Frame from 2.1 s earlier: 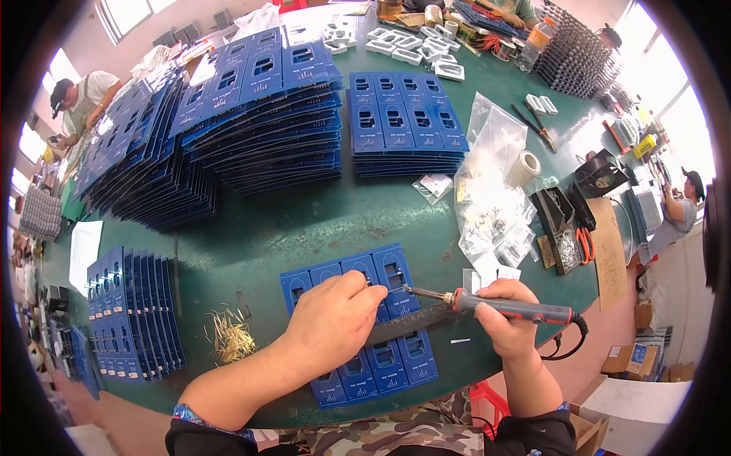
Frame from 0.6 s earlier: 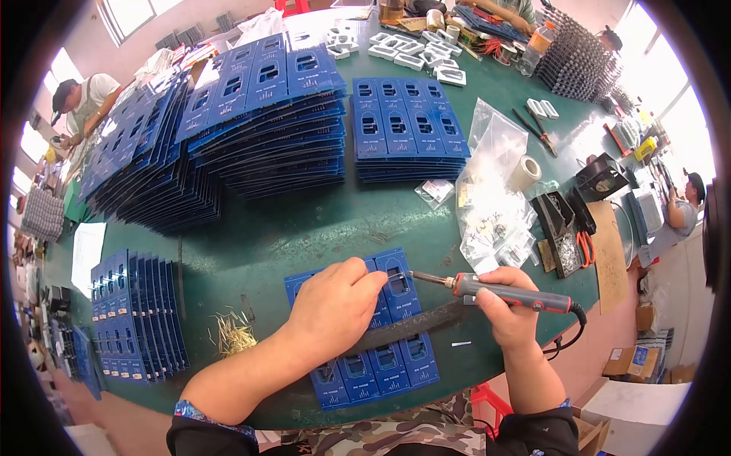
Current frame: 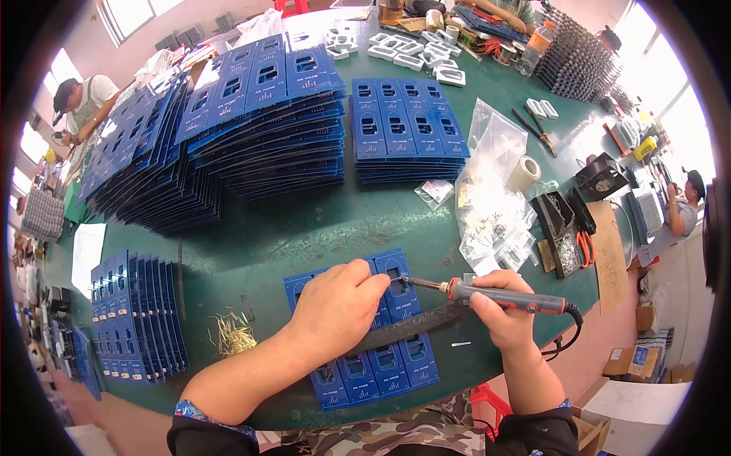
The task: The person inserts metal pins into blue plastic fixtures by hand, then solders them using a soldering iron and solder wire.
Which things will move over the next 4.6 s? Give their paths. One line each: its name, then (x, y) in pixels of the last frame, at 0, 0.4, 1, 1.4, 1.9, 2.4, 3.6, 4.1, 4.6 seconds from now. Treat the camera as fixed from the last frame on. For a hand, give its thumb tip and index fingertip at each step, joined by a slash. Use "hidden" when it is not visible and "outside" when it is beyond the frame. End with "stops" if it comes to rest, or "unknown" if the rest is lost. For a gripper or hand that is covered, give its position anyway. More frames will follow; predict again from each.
grey and red soldering iron: (489, 295) (490, 295) (501, 296) (453, 337) (476, 311) (469, 312) (471, 311) (466, 299) (462, 298)
thin solder wire: (395, 279) (395, 279) (395, 280) (419, 348) (366, 303) hidden (369, 302) (366, 284) (365, 285)
left hand: (378, 294)/(383, 283) (378, 296)/(384, 283) (377, 297)/(381, 286) (406, 367)/(410, 351) (346, 319)/(350, 308) unknown
right hand: (471, 298)/(475, 285) (472, 299)/(476, 286) (484, 298)/(488, 283) (430, 347)/(435, 318) (455, 319)/(456, 300) (449, 315)/(452, 301) (453, 317)/(455, 303) (447, 301)/(447, 288) (445, 301)/(447, 289)

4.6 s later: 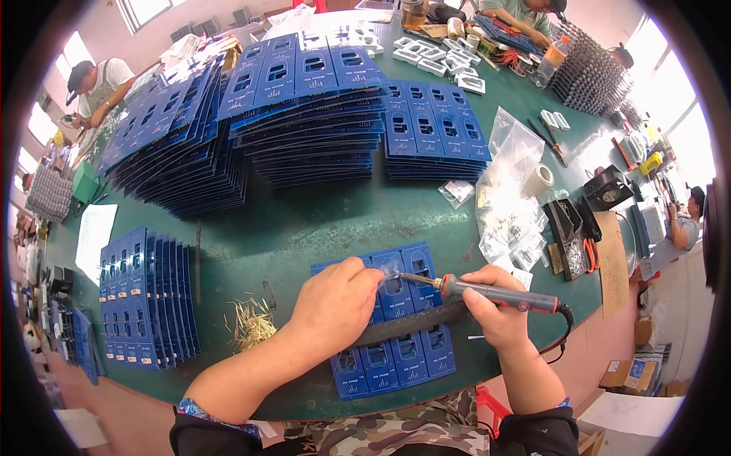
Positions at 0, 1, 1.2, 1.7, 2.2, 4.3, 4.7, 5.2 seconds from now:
grey and red soldering iron: (481, 292) (481, 295) (483, 295) (480, 296) (477, 305) (456, 300) stops
thin solder wire: (388, 276) (390, 279) (389, 279) (391, 278) (415, 319) (362, 285) stops
left hand: (374, 290)/(378, 279) (375, 292)/(379, 281) (372, 291)/(377, 280) (375, 292)/(379, 282) (392, 335)/(395, 323) (346, 298)/(350, 289) stops
right hand: (465, 294)/(466, 284) (465, 298)/(467, 285) (467, 298)/(469, 285) (462, 299)/(465, 286) (456, 316)/(457, 291) (432, 304)/(438, 288) (435, 302)/(441, 287) (430, 306)/(434, 290)

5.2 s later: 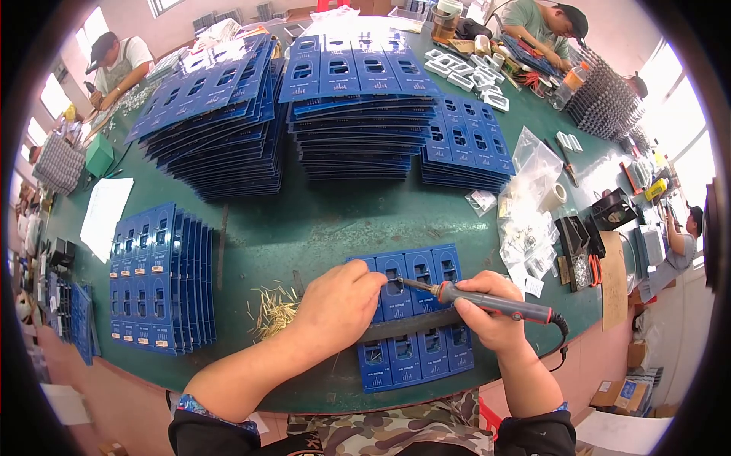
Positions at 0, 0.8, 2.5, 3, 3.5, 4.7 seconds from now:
grey and red soldering iron: (479, 300) (480, 300) (484, 310) (483, 309) (494, 304) (457, 301)
thin solder wire: (392, 280) (393, 280) (398, 292) (397, 290) (414, 303) (363, 279)
left hand: (377, 292)/(380, 283) (381, 292)/(384, 281) (384, 304)/(388, 293) (384, 303)/(388, 293) (396, 319)/(398, 309) (345, 293)/(350, 282)
right hand: (455, 303)/(461, 288) (459, 302)/(463, 287) (462, 314)/(467, 300) (462, 313)/(466, 299) (472, 312)/(477, 285) (433, 303)/(439, 288)

